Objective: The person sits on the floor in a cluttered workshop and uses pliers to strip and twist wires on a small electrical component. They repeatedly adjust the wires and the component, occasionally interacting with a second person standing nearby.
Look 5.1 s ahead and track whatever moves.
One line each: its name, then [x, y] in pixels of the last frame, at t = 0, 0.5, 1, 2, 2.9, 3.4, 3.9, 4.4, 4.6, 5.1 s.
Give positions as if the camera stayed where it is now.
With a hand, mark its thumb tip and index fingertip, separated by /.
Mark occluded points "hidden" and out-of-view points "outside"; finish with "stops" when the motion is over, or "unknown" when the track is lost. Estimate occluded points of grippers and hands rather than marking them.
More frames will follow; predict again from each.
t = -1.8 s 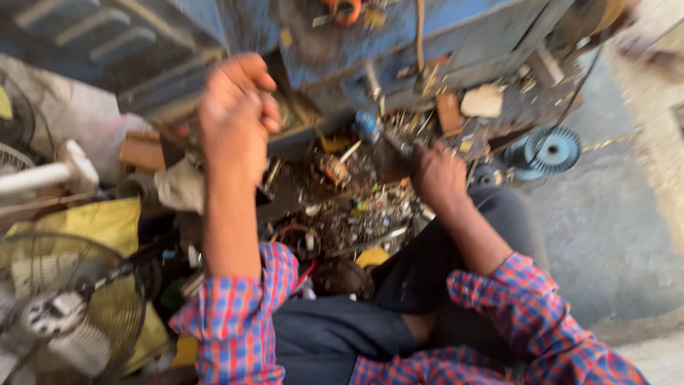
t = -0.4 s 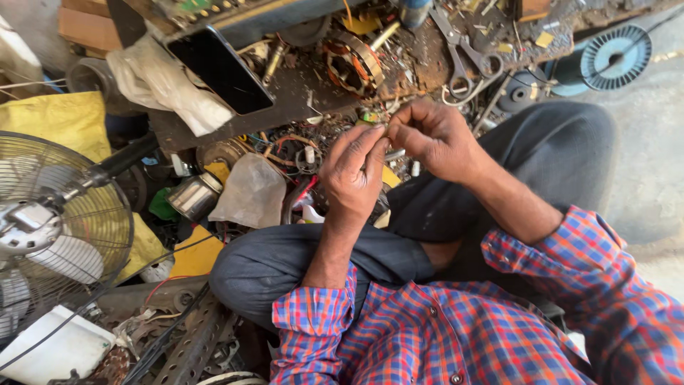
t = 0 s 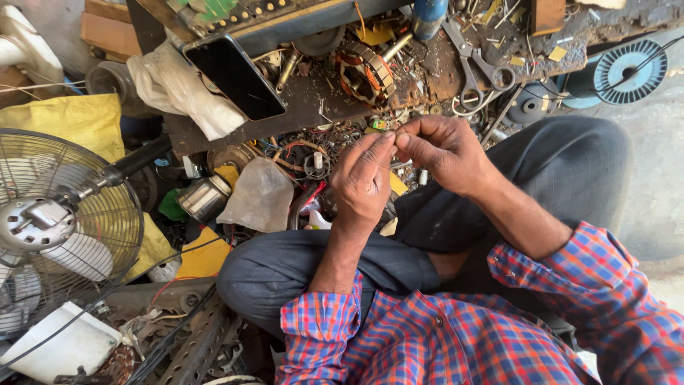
copper-wound motor stator: [364, 74] [364, 74] [377, 65] [378, 64] [373, 71] [372, 67] [374, 62] [371, 57] [373, 66] [373, 66]
dark metal scissors: [473, 64] [473, 64] [473, 64] [473, 64] [473, 64] [473, 64] [473, 64] [473, 64] [473, 64] [460, 45]
small insulation paper strip: [394, 135] [393, 139] [370, 62] hidden hidden hidden hidden hidden hidden hidden
left hand: [392, 146]/[387, 134] [388, 142]/[385, 136] [362, 71]/[359, 63] [375, 52]/[372, 55] [368, 54]/[373, 47] [360, 63]/[368, 49] [366, 86]/[376, 54] outside outside [350, 123]/[352, 113]
right hand: [401, 139]/[397, 146] [403, 146]/[402, 139] [407, 90]/[410, 65] [395, 81]/[398, 60] [393, 83]/[398, 57] [395, 85]/[398, 40] [397, 83]/[394, 43] [404, 74]/[410, 41] [430, 76]/[433, 55] [468, 73]/[472, 59]

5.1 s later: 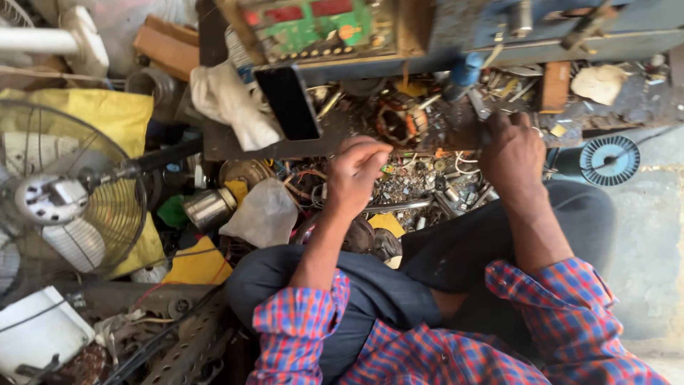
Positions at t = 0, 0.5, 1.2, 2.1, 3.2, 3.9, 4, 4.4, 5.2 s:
dark metal scissors: [481, 109] [468, 138] [403, 190] [404, 191] [408, 188] [411, 194] [412, 194] [415, 186] [471, 148]
left hand: [383, 156]/[385, 148] [381, 155]/[381, 143] [384, 153]/[373, 134] [386, 154]/[374, 134] [391, 157]/[380, 138] [386, 154]/[376, 136] [385, 154]/[376, 136] [390, 156]/[380, 139] [396, 159]/[393, 156]
right hand: [486, 132]/[490, 122] [482, 154]/[496, 130] [410, 225]/[398, 186] [408, 226]/[398, 184] [412, 225]/[403, 183] [416, 228]/[404, 187] [416, 228]/[403, 188] [417, 224]/[408, 197] [485, 124]/[484, 118]

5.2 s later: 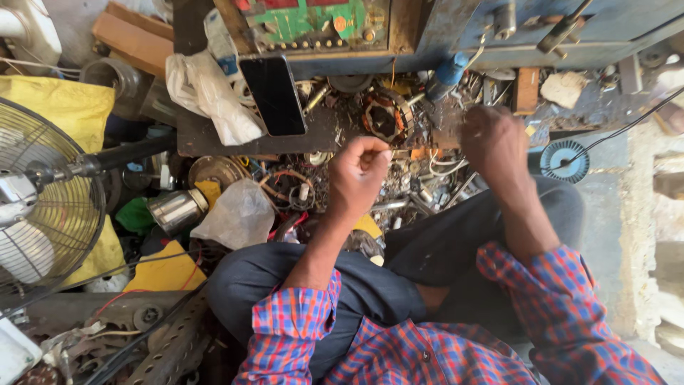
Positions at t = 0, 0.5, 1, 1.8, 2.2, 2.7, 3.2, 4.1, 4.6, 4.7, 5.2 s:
dark metal scissors: [459, 142] [490, 120] stops
small insulation paper strip: [388, 154] [405, 154] [402, 154] [405, 153] [373, 130] [378, 125] [400, 109] [406, 113] hidden hidden hidden
left hand: [389, 152]/[386, 148] [407, 165]/[406, 153] [403, 161]/[401, 156] [404, 161]/[401, 151] [372, 137]/[372, 132] [374, 130]/[375, 128] [396, 114]/[394, 107] [397, 116]/[403, 108] [410, 105]/[410, 102] [405, 106]/[406, 102] [405, 134]/[403, 122]
right hand: [469, 121]/[467, 116] [414, 161]/[410, 152] [409, 160]/[410, 151] [411, 157]/[416, 156] [394, 102]/[401, 82] [413, 117]/[414, 99] [410, 129]/[412, 107] stops

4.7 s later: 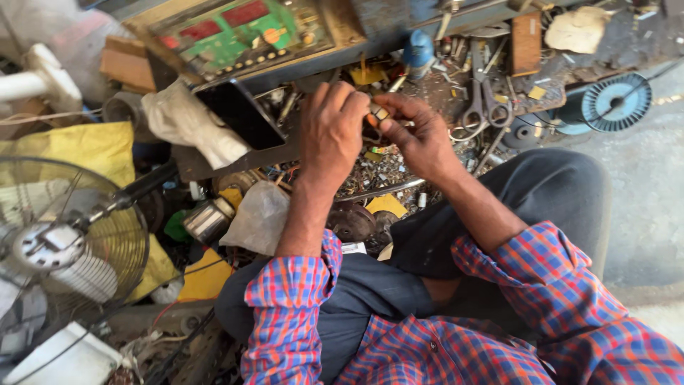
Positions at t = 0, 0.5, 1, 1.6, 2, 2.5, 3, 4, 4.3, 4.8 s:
copper-wound motor stator: [372, 118] [367, 111] [369, 121] [363, 114] [365, 109] [357, 107] stops
left hand: [364, 107]/[363, 103] [374, 134]/[371, 121] [395, 153]/[323, 107] [364, 138]/[344, 102] [359, 136]/[352, 107] [371, 143]/[339, 101] [362, 129]/[303, 80] outside outside [398, 145]/[395, 135]
right hand: [382, 124]/[378, 102] [384, 124]/[381, 100] [384, 130]/[378, 105] [378, 134]/[378, 118] [383, 129]/[386, 111] [376, 126]/[381, 90] [365, 149]/[377, 100] [469, 126]/[483, 103] [459, 124]/[479, 93] [425, 160]/[413, 150]

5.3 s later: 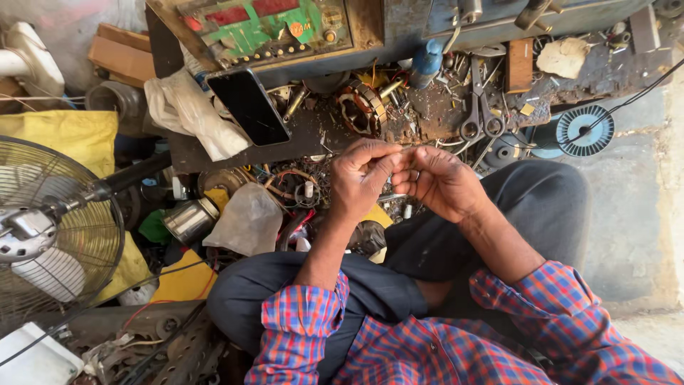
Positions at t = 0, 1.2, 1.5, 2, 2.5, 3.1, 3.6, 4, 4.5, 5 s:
copper-wound motor stator: [361, 108] [361, 108] [361, 108] [361, 108] [357, 109] [371, 108] [375, 107] [373, 104] [384, 101] [376, 102]
small insulation paper strip: [404, 153] [406, 158] [374, 148] [334, 129] [339, 127] [360, 97] [373, 97] hidden hidden hidden
left hand: [395, 157]/[397, 147] [402, 161]/[400, 152] [373, 146]/[371, 140] [335, 129]/[331, 123] [339, 124]/[337, 118] [357, 99]/[354, 95] [371, 102]/[369, 96] [370, 104]/[368, 109] [375, 86]/[375, 97] [375, 93]/[373, 89]
right hand: [423, 148]/[402, 157] [422, 162]/[410, 156] [437, 147]/[424, 128] [427, 158]/[413, 140] [382, 102]/[382, 90] [398, 123]/[392, 105] [407, 128]/[398, 105] stops

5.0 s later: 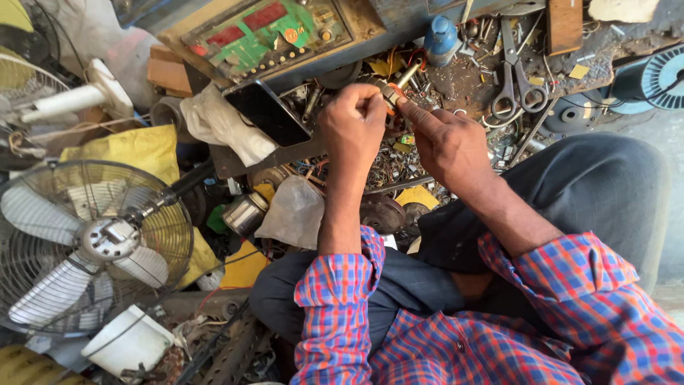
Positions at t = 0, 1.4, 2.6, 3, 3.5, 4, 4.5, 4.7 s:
copper-wound motor stator: [387, 101] [385, 100] [388, 96] [388, 97] [388, 95] [390, 101] [373, 113] [379, 106]
left hand: [379, 94]/[377, 91] [375, 94]/[373, 90] [380, 91]/[381, 89] [379, 91]/[383, 87] [381, 73]/[378, 84] [383, 60]/[383, 72] [309, 256]/[309, 226] [280, 259]/[288, 240]

